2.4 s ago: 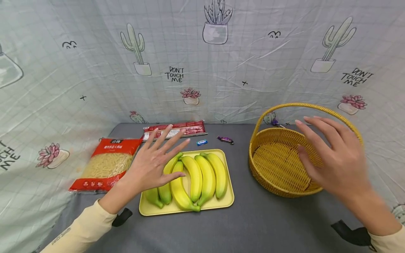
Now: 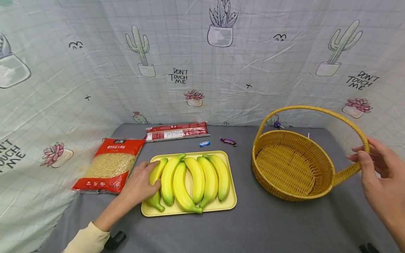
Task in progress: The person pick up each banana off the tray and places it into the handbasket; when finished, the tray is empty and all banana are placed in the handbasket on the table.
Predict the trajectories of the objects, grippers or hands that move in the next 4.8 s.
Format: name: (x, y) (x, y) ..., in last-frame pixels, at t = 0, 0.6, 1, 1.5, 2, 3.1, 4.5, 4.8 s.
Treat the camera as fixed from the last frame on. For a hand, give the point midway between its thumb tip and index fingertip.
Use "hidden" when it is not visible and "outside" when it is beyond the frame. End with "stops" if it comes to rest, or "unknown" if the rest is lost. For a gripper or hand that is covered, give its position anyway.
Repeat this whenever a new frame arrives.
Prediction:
yellow banana with green ends: (154, 181) (152, 179) (159, 171) (181, 171) (200, 173) (242, 162) (274, 150) (274, 149)
left hand: (157, 171) (153, 168) (161, 158) (186, 161) (207, 162) (251, 156) (287, 144) (286, 143)

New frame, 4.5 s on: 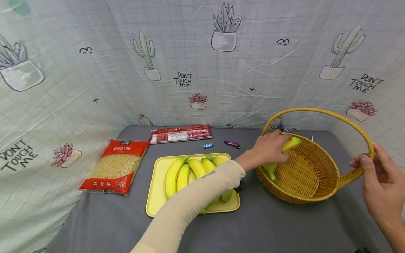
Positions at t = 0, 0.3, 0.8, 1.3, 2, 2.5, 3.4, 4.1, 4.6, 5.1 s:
left hand: (290, 146) (289, 145) (286, 150) (287, 152) (260, 156) (222, 148) (176, 161) (173, 171) stops

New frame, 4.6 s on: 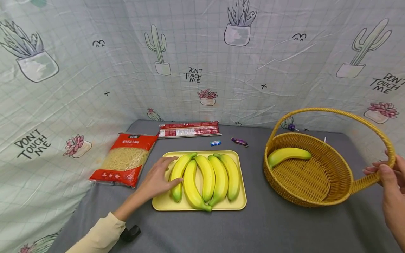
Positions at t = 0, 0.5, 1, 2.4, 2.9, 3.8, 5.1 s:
yellow banana with green ends: (177, 175) (175, 175) (174, 175) (175, 166) (182, 161) (214, 160) (274, 156)
left hand: (178, 169) (179, 169) (178, 169) (178, 162) (187, 157) (218, 157) (277, 157)

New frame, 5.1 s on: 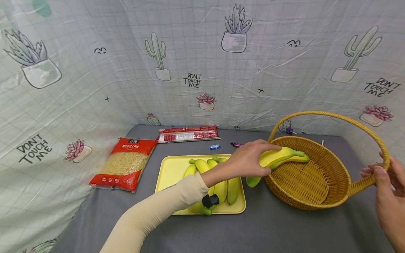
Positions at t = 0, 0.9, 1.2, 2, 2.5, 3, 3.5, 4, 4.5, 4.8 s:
yellow banana with green ends: (271, 158) (298, 155) (298, 160) (296, 166) stops
yellow banana with green ends: (190, 183) (190, 183) (190, 183) (190, 183) (190, 183) (190, 183) (190, 183) (190, 183) (190, 183) (190, 191)
left hand: (275, 160) (304, 158) (304, 162) (299, 158) (289, 161) (267, 158) (244, 159) (216, 163) (200, 172) (196, 177)

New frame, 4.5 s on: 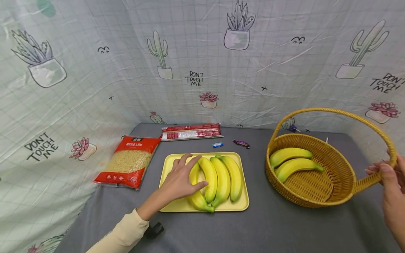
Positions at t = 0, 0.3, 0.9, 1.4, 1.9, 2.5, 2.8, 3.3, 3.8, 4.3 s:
yellow banana with green ends: (194, 188) (193, 187) (186, 183) (181, 182) (179, 179) (186, 175) (191, 173) (202, 169) (218, 165) (228, 164)
left hand: (203, 170) (199, 175) (189, 172) (185, 172) (182, 170) (190, 166) (195, 164) (208, 161) (226, 159) (238, 158)

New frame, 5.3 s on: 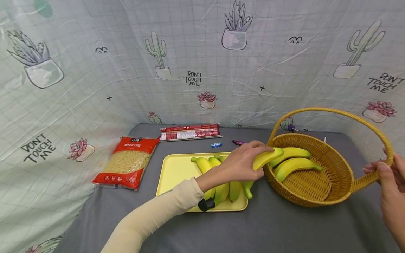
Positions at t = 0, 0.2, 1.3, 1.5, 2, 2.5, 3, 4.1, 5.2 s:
yellow banana with green ends: (256, 164) (265, 164) (305, 162) (309, 163) (313, 164) (311, 172) stops
left hand: (267, 161) (275, 161) (317, 163) (320, 165) (325, 165) (324, 170) (315, 167) (293, 172) (236, 161)

